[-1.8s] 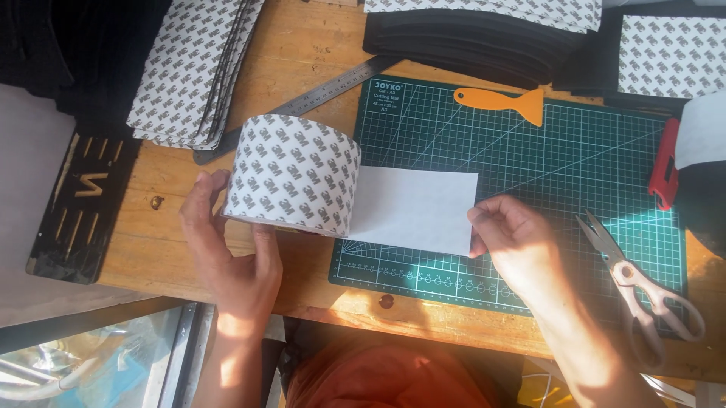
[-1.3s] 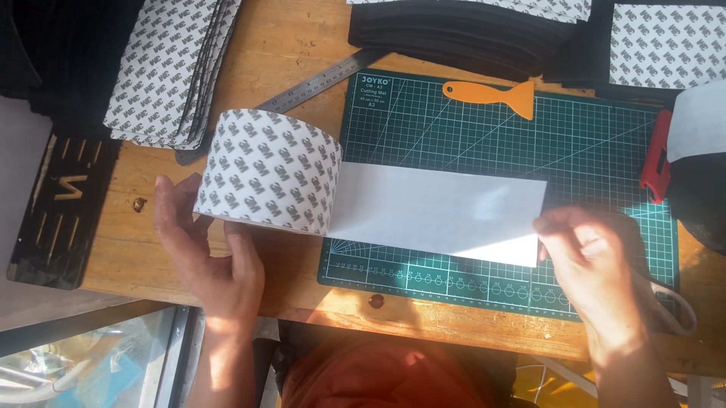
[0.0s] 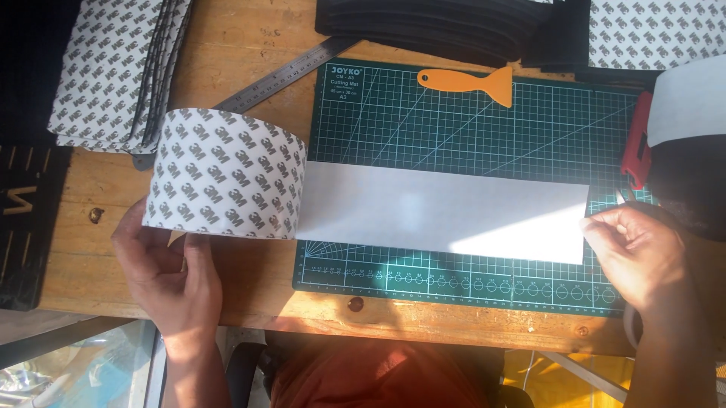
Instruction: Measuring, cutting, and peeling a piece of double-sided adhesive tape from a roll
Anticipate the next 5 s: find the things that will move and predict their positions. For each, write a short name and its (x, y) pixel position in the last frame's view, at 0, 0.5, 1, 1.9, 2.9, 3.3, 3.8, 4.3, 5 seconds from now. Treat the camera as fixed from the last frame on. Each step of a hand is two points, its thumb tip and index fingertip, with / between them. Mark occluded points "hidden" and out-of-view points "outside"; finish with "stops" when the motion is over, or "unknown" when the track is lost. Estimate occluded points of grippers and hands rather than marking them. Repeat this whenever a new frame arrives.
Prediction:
left hand: (190, 233)/(151, 203) (189, 236)/(157, 211) (192, 233)/(157, 218) (187, 236)/(166, 247) (200, 241)/(164, 222) (201, 251)/(169, 233) (204, 246)/(170, 228) (207, 235)/(171, 218) (214, 227)/(170, 215)
right hand: (588, 226)/(584, 233) (596, 227)/(593, 237) (591, 225)/(603, 246) (618, 224)/(626, 248) (620, 256)/(633, 248) (614, 255)/(627, 249) (614, 254)/(624, 249) (612, 255)/(623, 247) (611, 258)/(617, 251)

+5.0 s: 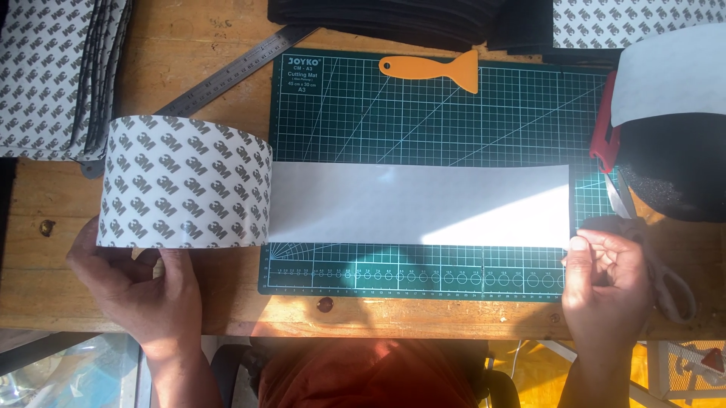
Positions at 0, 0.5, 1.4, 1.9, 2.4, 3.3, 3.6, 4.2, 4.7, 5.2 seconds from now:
roll of 3M double-sided tape: (186, 182) (187, 182) (200, 177) (215, 181) stops
loose sheet of 3M backing paper: (672, 74) (672, 74) outside outside outside (485, 221) (470, 231) (483, 226) (467, 214) (480, 214)
left hand: (165, 233)/(114, 224) (162, 232)/(114, 224) (174, 247)/(109, 232) (202, 269)/(116, 240) (275, 370)/(248, 296) (350, 282)/(333, 246) (342, 275)/(320, 235) (346, 243)/(346, 219) (358, 251)/(334, 225) (353, 246)/(346, 230)
right hand: (579, 243)/(585, 236) (580, 243)/(587, 235) (724, 108)/(721, 100) unknown

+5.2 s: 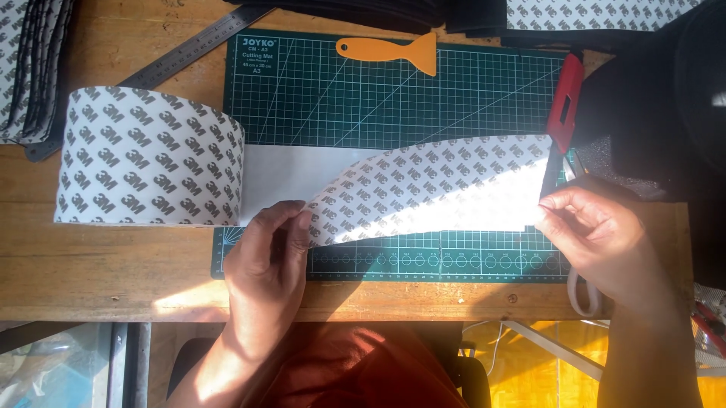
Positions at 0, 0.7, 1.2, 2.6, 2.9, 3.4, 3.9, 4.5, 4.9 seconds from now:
right hand: (536, 215)/(534, 217) (534, 219)/(534, 216) (529, 220)/(527, 219) (523, 225)/(518, 222) stops

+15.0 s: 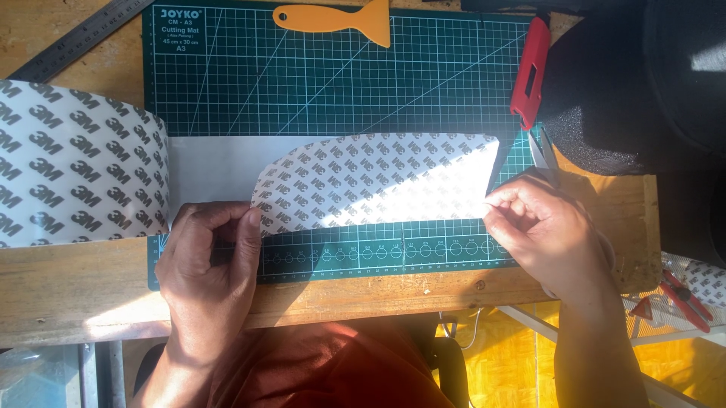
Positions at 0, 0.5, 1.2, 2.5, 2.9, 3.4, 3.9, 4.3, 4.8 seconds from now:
loose sheet of 3M backing paper: (374, 180) (375, 179) (379, 178) (385, 178) stops
left hand: (252, 216)/(247, 214) (253, 215)/(246, 213) (252, 214)/(247, 212) (250, 206)/(249, 210) (247, 203)/(246, 210) (250, 203)/(245, 205) stops

